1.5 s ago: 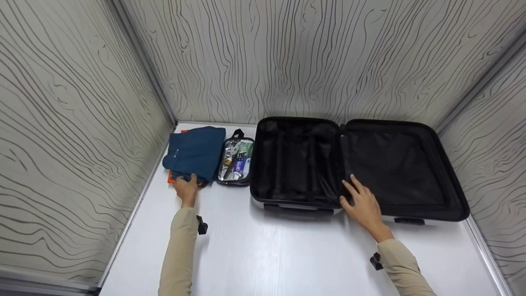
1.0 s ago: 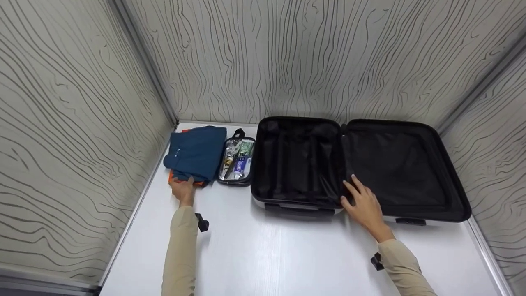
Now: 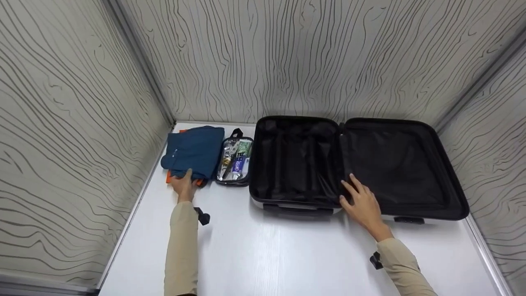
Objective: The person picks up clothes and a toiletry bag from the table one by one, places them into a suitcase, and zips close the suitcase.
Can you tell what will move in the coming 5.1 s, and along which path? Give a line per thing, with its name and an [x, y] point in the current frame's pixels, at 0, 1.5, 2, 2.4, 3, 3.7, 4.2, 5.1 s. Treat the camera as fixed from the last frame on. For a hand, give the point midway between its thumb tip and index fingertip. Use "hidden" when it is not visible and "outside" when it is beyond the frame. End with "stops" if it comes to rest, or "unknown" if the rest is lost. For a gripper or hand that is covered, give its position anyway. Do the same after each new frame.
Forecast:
folded dark teal shirt: [194, 153] [193, 159] [196, 163] stops

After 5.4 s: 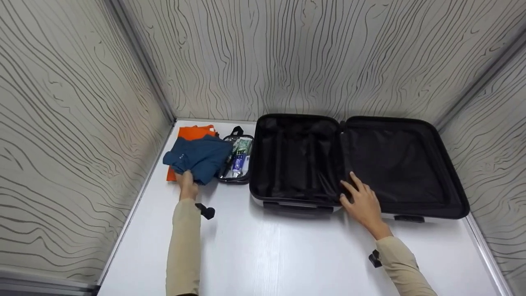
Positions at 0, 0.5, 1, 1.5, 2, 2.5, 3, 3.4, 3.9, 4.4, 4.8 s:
folded dark teal shirt: [199, 158] [200, 153] [201, 148] [201, 146] [202, 142] [204, 139] [207, 136] [209, 131] [217, 124] [226, 116] [233, 112]
left hand: [191, 174] [189, 165] [188, 157] [191, 152] [192, 149] [193, 144] [196, 141] [198, 138] [205, 130] [215, 122] [222, 119]

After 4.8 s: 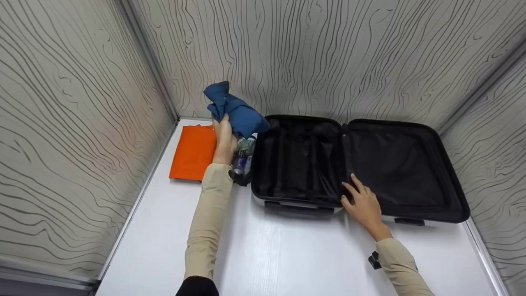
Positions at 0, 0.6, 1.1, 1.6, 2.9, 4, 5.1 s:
folded dark teal shirt: [237, 112] [250, 111] [263, 111] [276, 115] [294, 135] [296, 163] [294, 163]
left hand: [226, 118] [241, 115] [254, 114] [266, 118] [286, 143] [294, 178] [283, 178]

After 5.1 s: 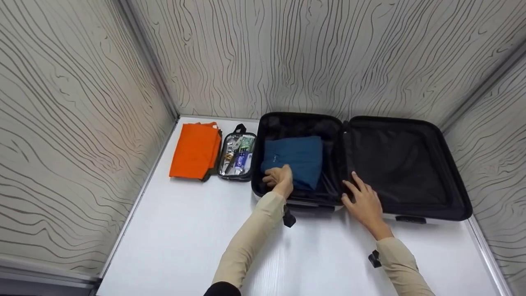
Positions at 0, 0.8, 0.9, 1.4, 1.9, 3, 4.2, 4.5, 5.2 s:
left hand: [284, 176] [302, 178] [303, 178] [302, 176] [300, 177] [297, 174] [290, 167] [289, 166] [286, 163]

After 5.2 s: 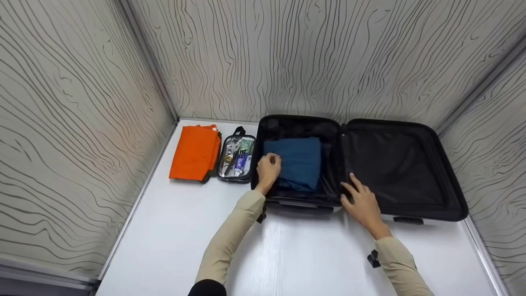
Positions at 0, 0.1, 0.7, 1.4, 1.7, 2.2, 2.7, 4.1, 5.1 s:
left hand: [285, 164] [284, 164] [279, 162] [269, 161] [265, 161] [258, 162] [252, 165] [222, 172] [210, 181]

